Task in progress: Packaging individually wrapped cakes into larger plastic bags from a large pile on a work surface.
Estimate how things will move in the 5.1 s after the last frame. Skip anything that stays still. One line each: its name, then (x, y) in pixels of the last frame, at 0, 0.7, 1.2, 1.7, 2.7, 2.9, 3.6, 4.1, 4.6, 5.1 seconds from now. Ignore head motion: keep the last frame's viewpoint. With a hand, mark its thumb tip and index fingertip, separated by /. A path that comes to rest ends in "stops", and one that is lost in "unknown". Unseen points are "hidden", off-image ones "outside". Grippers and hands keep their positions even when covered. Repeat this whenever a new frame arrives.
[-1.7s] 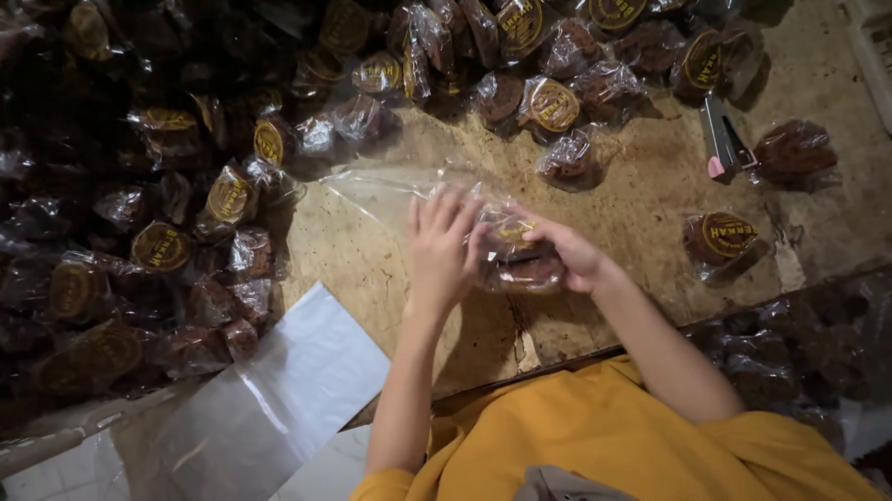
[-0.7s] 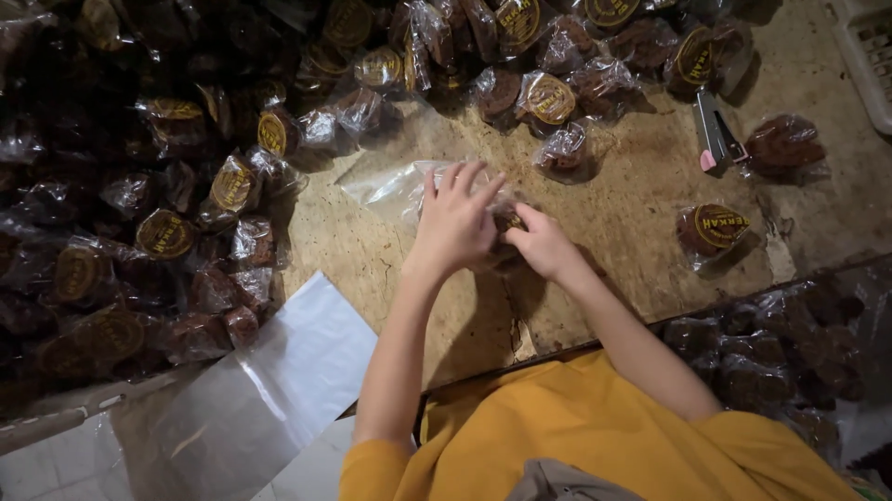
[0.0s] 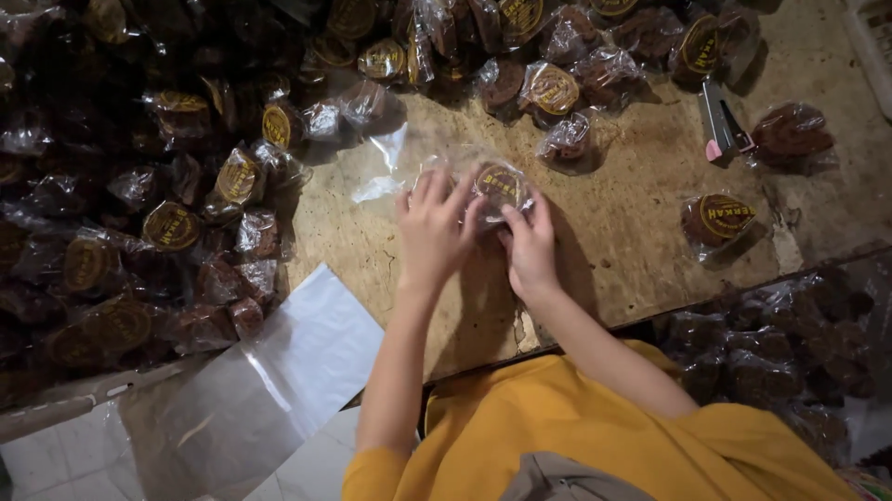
clear plastic packing bag: (439, 181) (426, 173) (414, 171) (431, 180) (458, 187) (460, 185) (457, 176) (458, 185) (449, 188) (459, 195)
wrapped cake with yellow label: (498, 189) (462, 155) (434, 144) (457, 163) stops
wrapped cake with yellow label: (551, 89) (551, 89) (551, 89) (546, 103) (597, 162) (608, 179) (687, 94) (581, 104) (613, 171) (529, 242)
wrapped brown cake: (564, 139) (564, 139) (564, 139) (564, 139) (588, 174) (597, 189) hidden hidden hidden hidden
wrapped brown cake: (609, 75) (609, 75) (609, 75) (609, 75) (609, 75) (609, 75) (609, 75) (604, 129) (599, 180) (527, 263)
left hand: (483, 198)/(480, 162) (499, 211)/(485, 161) (499, 209)/(472, 158) (409, 156)/(398, 149) (452, 232)/(426, 161) (466, 235)/(428, 156) (471, 241)/(453, 183) (474, 251)/(501, 229) (479, 234)/(476, 234) (487, 244)/(502, 215)
right hand: (501, 204)/(525, 180) (500, 191)/(500, 176) (484, 188)/(486, 188) (533, 123)/(559, 65) (584, 181)/(596, 141) (589, 198)/(604, 172) (664, 105)/(708, 81) (569, 116)/(600, 74) (622, 162)/(600, 147) (540, 217)/(529, 217)

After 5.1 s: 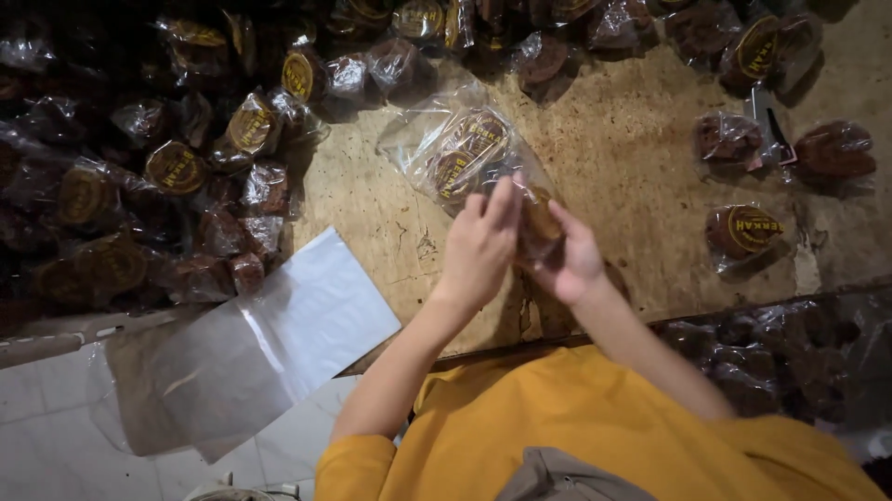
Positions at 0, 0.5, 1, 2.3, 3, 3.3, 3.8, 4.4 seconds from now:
clear plastic packing bag: (467, 164) (469, 171) (508, 195) (512, 188) (505, 185) (517, 184) (505, 191) (494, 177)
wrapped cake with yellow label: (453, 174) (453, 174) (453, 174) hidden hidden hidden hidden (417, 143)
wrapped cake with yellow label: (478, 136) (478, 136) (478, 136) (464, 121) (462, 115) (465, 111) (453, 108) (453, 108)
wrapped cake with yellow label: (537, 223) (505, 198) (484, 173) (489, 182) (494, 206) (480, 194) (479, 185) (478, 174)
wrapped brown cake: (538, 246) (516, 233) (493, 218) hidden hidden hidden hidden hidden
left hand: (492, 221)/(512, 191) (511, 244)/(535, 221) (579, 319)/(598, 295) (454, 160)/(445, 124) (470, 166)/(458, 130) (447, 156)/(458, 126) (480, 186)/(491, 151) (506, 236)/(488, 156)
right hand: (550, 198)/(536, 196) (501, 199)/(515, 175) (489, 182)/(505, 163) (513, 204)/(485, 181) (486, 223)/(487, 182) (467, 223)/(481, 162) (480, 235)/(476, 206) (503, 236)/(505, 227)

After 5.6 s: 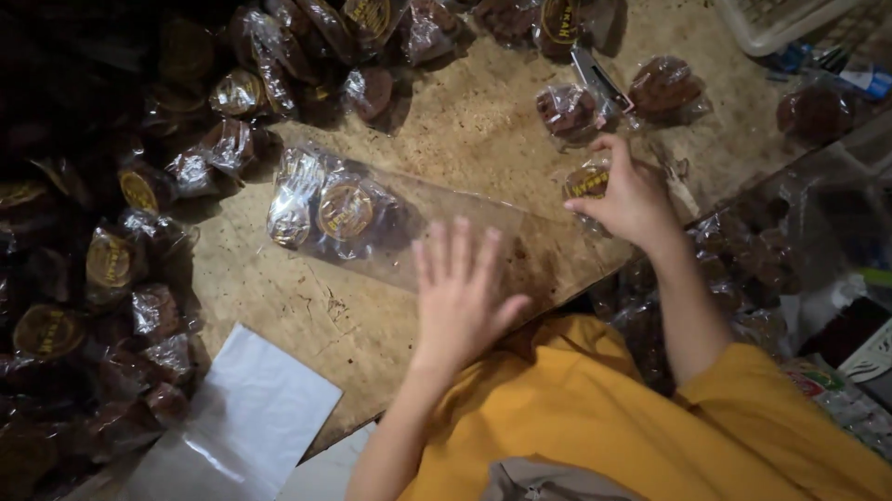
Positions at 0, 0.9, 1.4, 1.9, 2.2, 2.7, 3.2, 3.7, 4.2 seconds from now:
wrapped cake with yellow label: (591, 184) (551, 171) (544, 262) (428, 231) (430, 223) (400, 203) (407, 208) stops
wrapped cake with yellow label: hidden hidden hidden hidden hidden hidden hidden outside (408, 40)
wrapped brown cake: (566, 110) (558, 219) (554, 281) hidden hidden hidden hidden hidden hidden
left hand: (517, 298)/(491, 231) (481, 282)/(484, 274) (471, 272)/(469, 253) (503, 304)/(523, 280) (467, 270)/(416, 212) (480, 277)/(420, 207) (519, 281)/(470, 213) (490, 277)/(493, 243) (486, 277)/(485, 248)
right hand: (567, 207)/(595, 150) (545, 192)/(548, 155) (565, 239)/(530, 251) (420, 238)/(438, 199) (446, 233)/(459, 196) (423, 244)/(431, 221) (577, 33)/outside outside (412, 61)/(407, 6)

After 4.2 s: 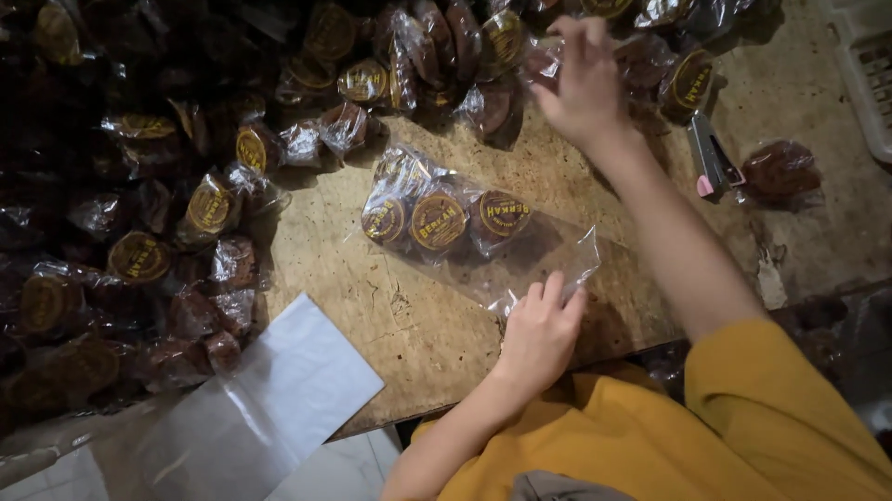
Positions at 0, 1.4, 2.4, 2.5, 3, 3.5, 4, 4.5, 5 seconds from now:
clear plastic packing bag: (477, 234) (475, 244) (481, 244) (480, 243) (483, 246) (471, 239) (464, 227) stops
wrapped cake with yellow label: (546, 63) (505, 283) (508, 282) (508, 277) (503, 281) (464, 267) (463, 267) (461, 266) (445, 261)
left hand: (567, 313)/(575, 285) (501, 320)/(497, 313) (555, 333)/(511, 280) (557, 337)/(510, 279) (559, 344)/(493, 275) (549, 327)/(484, 271) (514, 294)/(468, 246) (462, 296)/(427, 257) (481, 313)/(452, 268)
right hand: (543, 83)/(558, 31) (535, 305)/(538, 273) (543, 277)/(546, 266) (547, 298)/(552, 272) (534, 306)/(538, 294) (515, 297)/(520, 290) (506, 283)/(522, 278) (507, 267)/(513, 262) (485, 288)/(481, 275)

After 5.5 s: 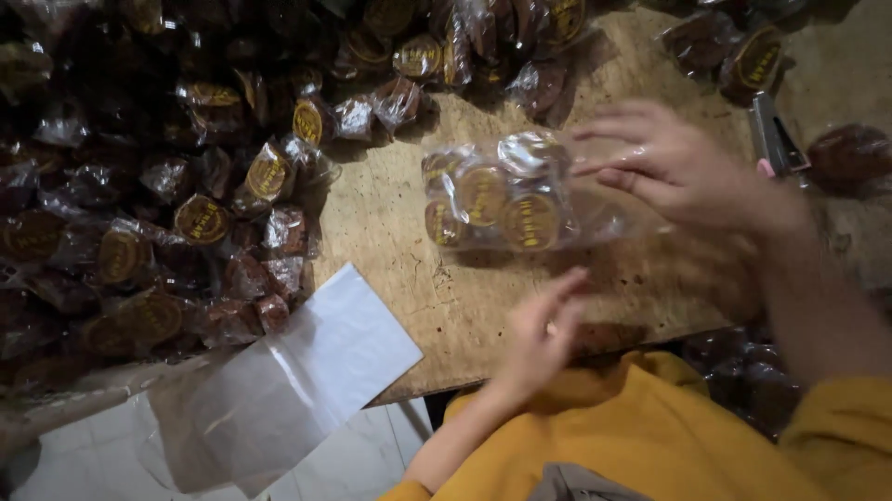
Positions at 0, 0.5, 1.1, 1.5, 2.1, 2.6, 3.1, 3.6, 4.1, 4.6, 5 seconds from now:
clear plastic packing bag: (523, 195) (521, 193) (562, 198) (532, 161) (551, 203) (569, 157) (591, 191) (592, 203) (584, 212) (619, 202) (612, 207)
left hand: (571, 305)/(569, 265) (491, 231)/(483, 185) (533, 160)/(526, 150) (521, 105)/(480, 37) (553, 185)/(569, 166) (542, 132)/(545, 115) (576, 181)/(587, 161) (543, 183)/(568, 154) (568, 210)/(561, 203) (592, 225)/(582, 231) (604, 236)/(598, 240)
right hand: (601, 172)/(579, 178) (647, 187)/(654, 168) (632, 111)/(664, 82) (558, 122)/(535, 130) (559, 183)/(557, 168) (586, 99)/(616, 77) (615, 188)/(602, 164) (622, 160)/(628, 148) (604, 193)/(605, 178) (721, 107)/(762, 63) (815, 142)/(795, 68)

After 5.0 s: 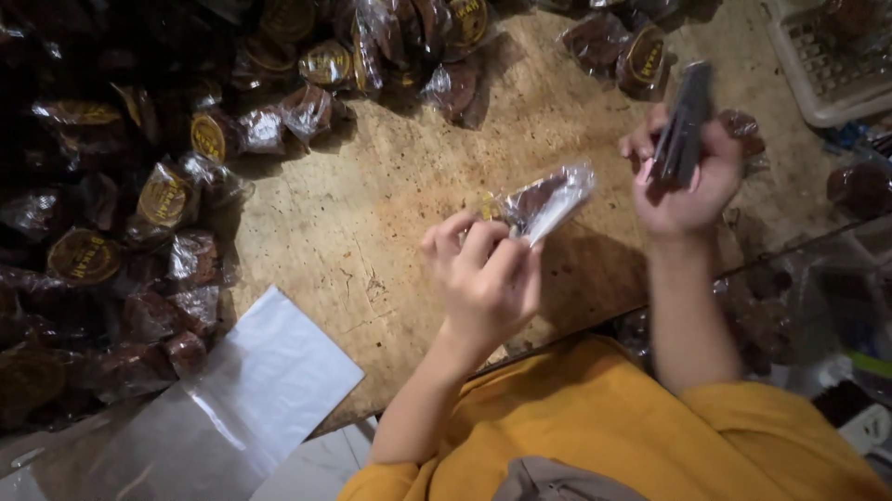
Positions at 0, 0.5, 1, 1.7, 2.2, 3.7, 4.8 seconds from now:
clear plastic packing bag: (537, 209) (527, 202) (527, 209) (596, 233) hidden hidden hidden
pink-tipped stapler: (679, 128) (576, 239) (571, 234) (578, 177) (578, 177) (578, 177) hidden
left hand: (531, 238)/(526, 243) (530, 238)/(529, 244) (529, 271)/(491, 230) (576, 291)/(543, 241) (371, 324)/(357, 303) (348, 330)/(330, 317) (333, 322)/(311, 300)
right hand: (703, 135)/(679, 67) (599, 274)/(574, 232) (628, 266)/(566, 231) (616, 240)/(620, 154) (800, 336)/(789, 328) outside (387, 63)/(389, 43)

